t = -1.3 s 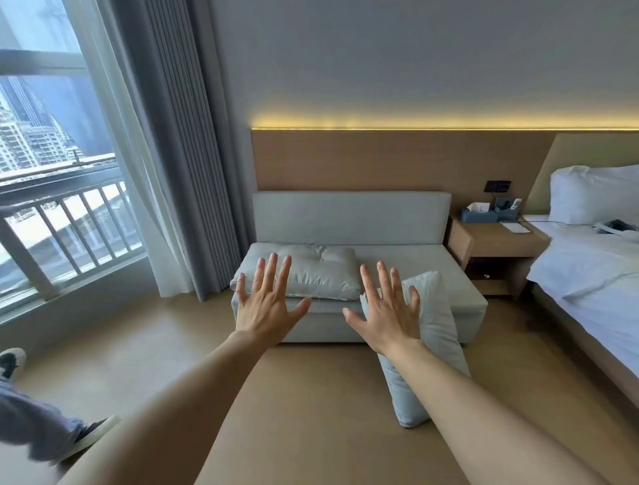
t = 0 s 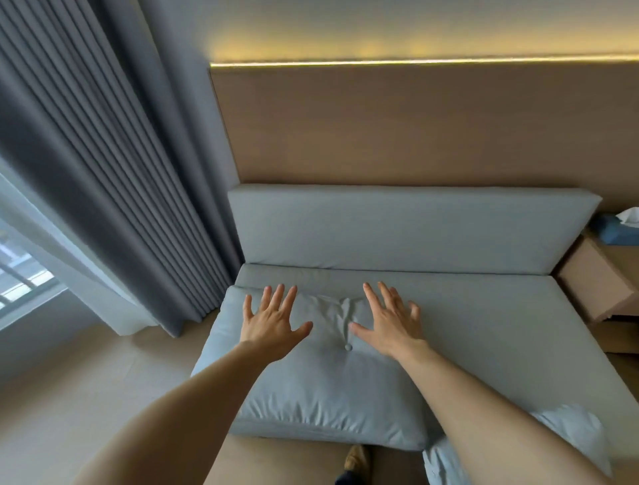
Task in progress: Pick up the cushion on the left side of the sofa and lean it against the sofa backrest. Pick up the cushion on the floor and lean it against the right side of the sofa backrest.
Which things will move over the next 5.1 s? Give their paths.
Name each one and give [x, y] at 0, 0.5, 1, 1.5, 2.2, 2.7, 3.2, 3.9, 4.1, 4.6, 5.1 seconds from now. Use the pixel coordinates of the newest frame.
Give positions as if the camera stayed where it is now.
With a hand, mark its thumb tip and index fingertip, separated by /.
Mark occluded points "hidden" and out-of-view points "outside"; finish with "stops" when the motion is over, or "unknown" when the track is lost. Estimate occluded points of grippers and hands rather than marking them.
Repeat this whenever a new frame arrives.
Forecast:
gray buttoned cushion: [315, 365] [315, 365] [310, 352] [312, 345] [311, 262] [313, 252] stops
gray buttoned cushion: [559, 440] [559, 440] [559, 440] [559, 440] [559, 440] [559, 440] [559, 440] [559, 440] [559, 440] outside outside
left hand: [311, 319]/[291, 282] [305, 292]/[293, 275] [296, 305]/[299, 304] [293, 305]/[293, 305] [287, 221]/[281, 211] [291, 233]/[284, 196] [324, 231]/[312, 203] outside/[583, 442] outside/[622, 477] outside/[596, 456] outside
right hand: [349, 322]/[368, 283] [336, 296]/[349, 273] [339, 313]/[340, 297] [335, 310]/[335, 304] [338, 231]/[346, 209] [335, 235]/[345, 198] [352, 272]/[377, 242] outside outside outside outside

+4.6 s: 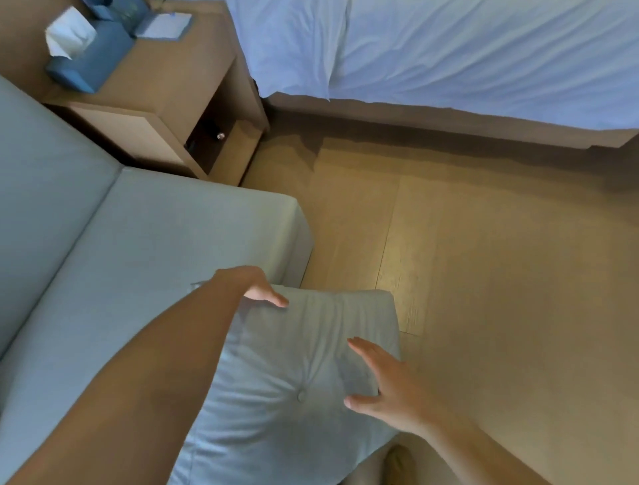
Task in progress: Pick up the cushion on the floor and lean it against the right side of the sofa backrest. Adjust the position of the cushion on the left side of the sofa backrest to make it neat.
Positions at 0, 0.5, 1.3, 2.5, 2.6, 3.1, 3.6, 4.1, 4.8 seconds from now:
gray buttoned cushion: [285, 400] [302, 404] [63, 325] [36, 240] [37, 242] [50, 252] [56, 255] [55, 249] [55, 249]
left hand: [291, 307]/[255, 293] [288, 348]/[277, 329] unknown
right hand: [343, 400]/[349, 335] [371, 381]/[376, 298] outside outside outside outside outside outside outside

